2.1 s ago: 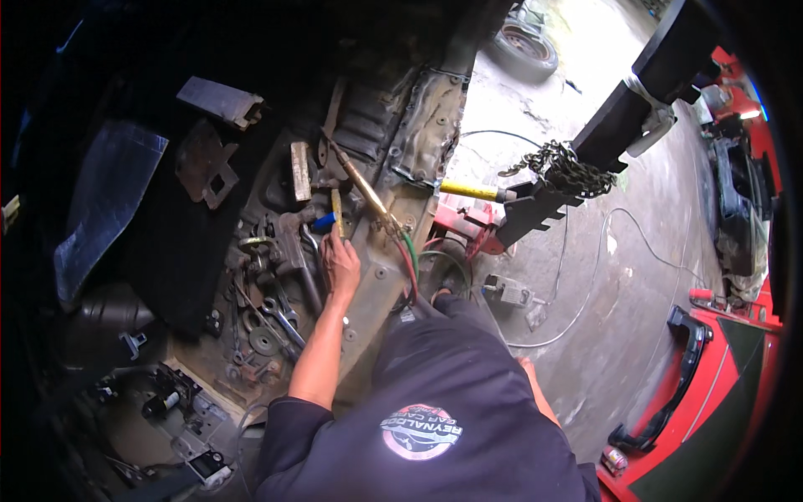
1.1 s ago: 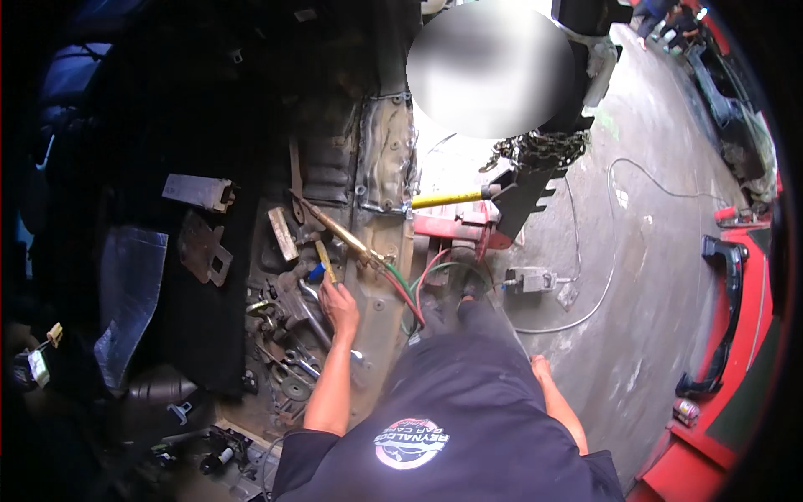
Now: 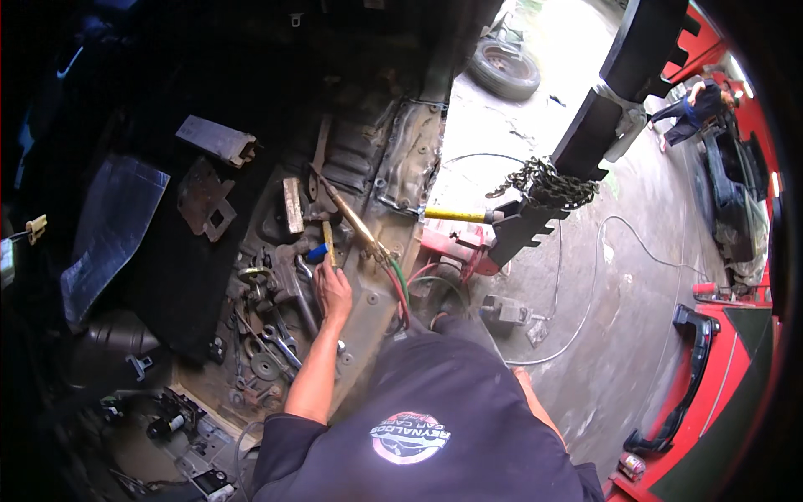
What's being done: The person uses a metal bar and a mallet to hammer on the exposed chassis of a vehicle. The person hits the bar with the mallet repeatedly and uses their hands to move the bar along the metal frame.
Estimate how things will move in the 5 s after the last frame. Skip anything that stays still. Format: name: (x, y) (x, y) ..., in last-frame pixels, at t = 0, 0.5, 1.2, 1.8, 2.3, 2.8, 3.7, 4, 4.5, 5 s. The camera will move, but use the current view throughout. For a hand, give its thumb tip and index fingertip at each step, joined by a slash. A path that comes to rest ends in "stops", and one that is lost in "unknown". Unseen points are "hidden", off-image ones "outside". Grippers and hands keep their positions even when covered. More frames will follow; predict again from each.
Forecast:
long steel pry bar: hidden hidden hidden hidden (491, 350) (500, 306) (451, 195) (453, 166) (446, 191) (443, 250)
right hand: (506, 376)/(508, 374) (500, 373)/(500, 376) (503, 373)/(502, 375) (502, 369)/(499, 372) (500, 375)/(503, 376) (505, 368)/(511, 360) (476, 255)/(483, 226) (477, 217)/(482, 189) (482, 251)/(480, 216) (489, 324)/(482, 284)

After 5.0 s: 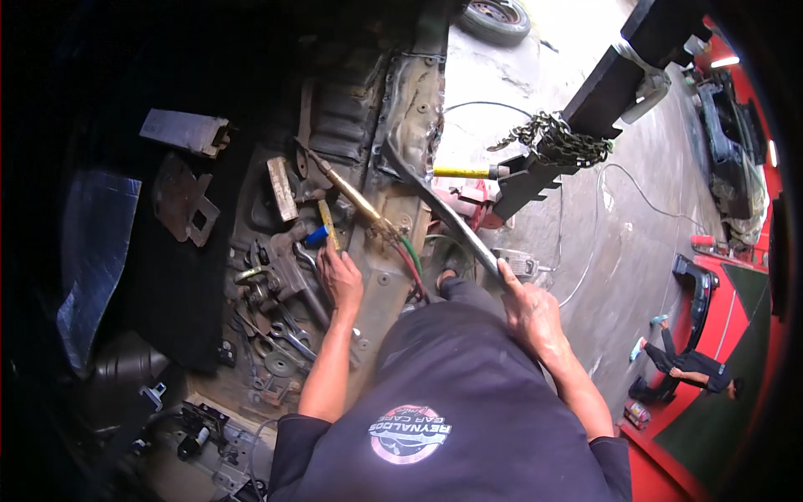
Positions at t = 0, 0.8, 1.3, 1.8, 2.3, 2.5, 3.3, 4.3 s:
long steel pry bar: (457, 223) (458, 242) (450, 255) (454, 258) (451, 264) (448, 267) (453, 265) (489, 256)
left hand: (345, 254)/(330, 238) (342, 255)/(327, 240) (342, 253)/(327, 237) (341, 251)/(327, 236) (342, 251)/(328, 236) (342, 251)/(328, 235) (339, 250)/(323, 236) (328, 255)/(313, 240)
right hand: (511, 300)/(503, 259) (513, 320)/(513, 284) (511, 326)/(512, 293) (515, 329)/(515, 298) (514, 334)/(514, 301) (512, 334)/(512, 302) (508, 337)/(509, 306) (505, 331)/(509, 306)

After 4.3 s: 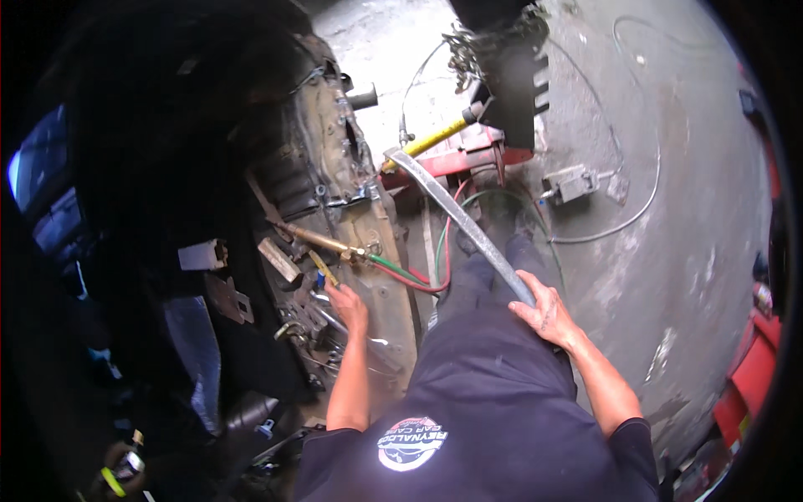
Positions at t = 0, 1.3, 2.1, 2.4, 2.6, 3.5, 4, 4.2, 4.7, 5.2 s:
long steel pry bar: (468, 227) (487, 257) (493, 255) (508, 253) (523, 241) (346, 229) (322, 253) (331, 264) (323, 269) (303, 268)
left hand: (343, 284)/(328, 277) (319, 329)/(289, 322) (325, 303)/(310, 302) (333, 296)/(317, 292) (337, 293)/(321, 288) (353, 275)/(334, 270) (346, 293)/(341, 285) (345, 291)/(347, 279) (347, 290)/(342, 287) (334, 288)/(330, 289)
right hand: (515, 307)/(520, 270) (516, 299)/(503, 293) (515, 292)/(500, 286) (525, 289)/(514, 282) (552, 293)/(540, 280) (426, 285)/(412, 249) (369, 296)/(362, 270) (368, 309)/(353, 281) (409, 292)/(395, 278) (471, 263)/(462, 248)

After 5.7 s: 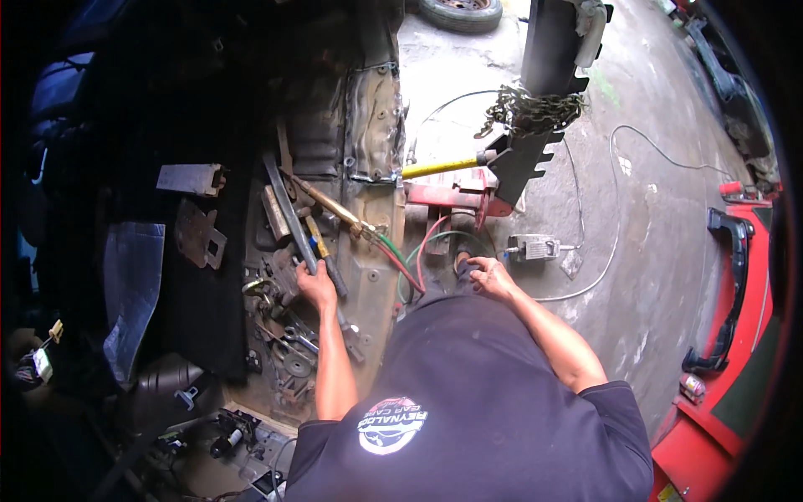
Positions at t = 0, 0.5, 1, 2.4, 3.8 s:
left hand: (320, 261)/(310, 262) (322, 263)/(308, 259) (329, 271)/(309, 258) (363, 347)/(355, 348) (399, 314)/(396, 313)
right hand: (472, 275)/(468, 266) (468, 275)/(464, 263) (457, 276)/(452, 264) (502, 241)/(493, 234) (505, 252)/(497, 243)

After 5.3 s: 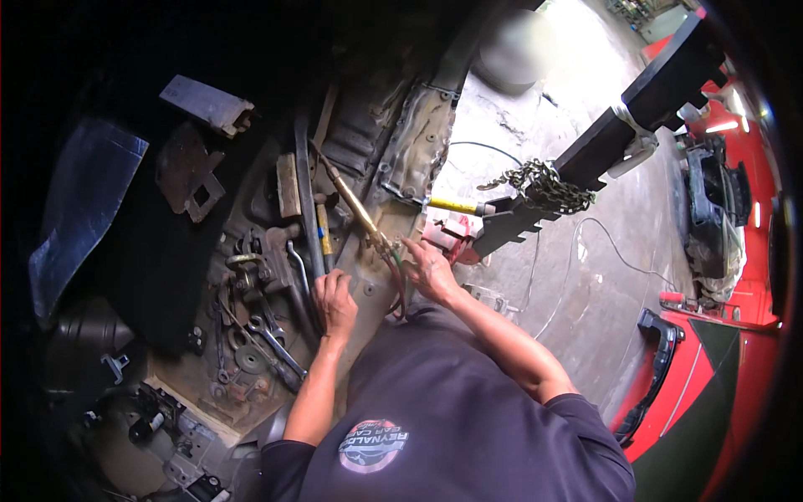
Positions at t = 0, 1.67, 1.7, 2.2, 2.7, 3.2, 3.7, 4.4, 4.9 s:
brass welding torch with hoses: (355, 205) (355, 205) (355, 205) (355, 205) (355, 205) (355, 205) (353, 200) (400, 217) (480, 234)
right hand: (406, 267)/(407, 240) (394, 264)/(388, 232) (394, 263)/(388, 232) (387, 265)/(381, 228) (378, 256)/(378, 228) (371, 251)/(374, 218) (365, 242)/(371, 214) (410, 264)/(416, 241) (469, 268)/(475, 249)

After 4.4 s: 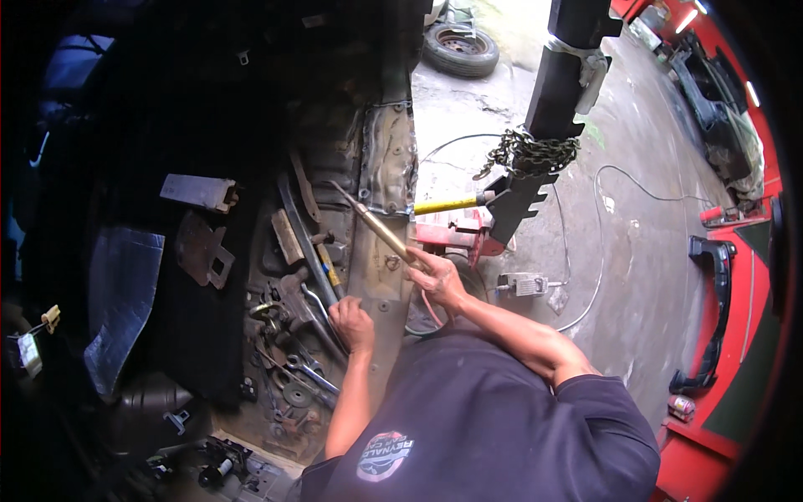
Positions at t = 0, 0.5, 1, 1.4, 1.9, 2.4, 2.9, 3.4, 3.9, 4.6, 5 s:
brass welding torch with hoses: (383, 233) (471, 221) (512, 217) (532, 210) (531, 207) (525, 207) (529, 210) (525, 210) (523, 210) (503, 216) (510, 213)
left hand: (359, 310)/(360, 300) (356, 311)/(358, 303) (359, 328)/(357, 311) (378, 353)/(360, 325) (384, 352)/(361, 325) (389, 350)/(364, 325) (388, 350)/(364, 325) (387, 349)/(364, 324) (392, 348)/(368, 323) (391, 343)/(370, 321) (385, 344)/(370, 322)
right hand: (410, 272)/(411, 250) (470, 259)/(473, 238) (496, 256)/(493, 242) (513, 251)/(507, 242) (515, 248)/(508, 236) (512, 251)/(504, 238) (511, 255)/(508, 238) (509, 256)/(504, 236) (512, 256)/(508, 234) (502, 260)/(498, 236) (505, 258)/(501, 236)

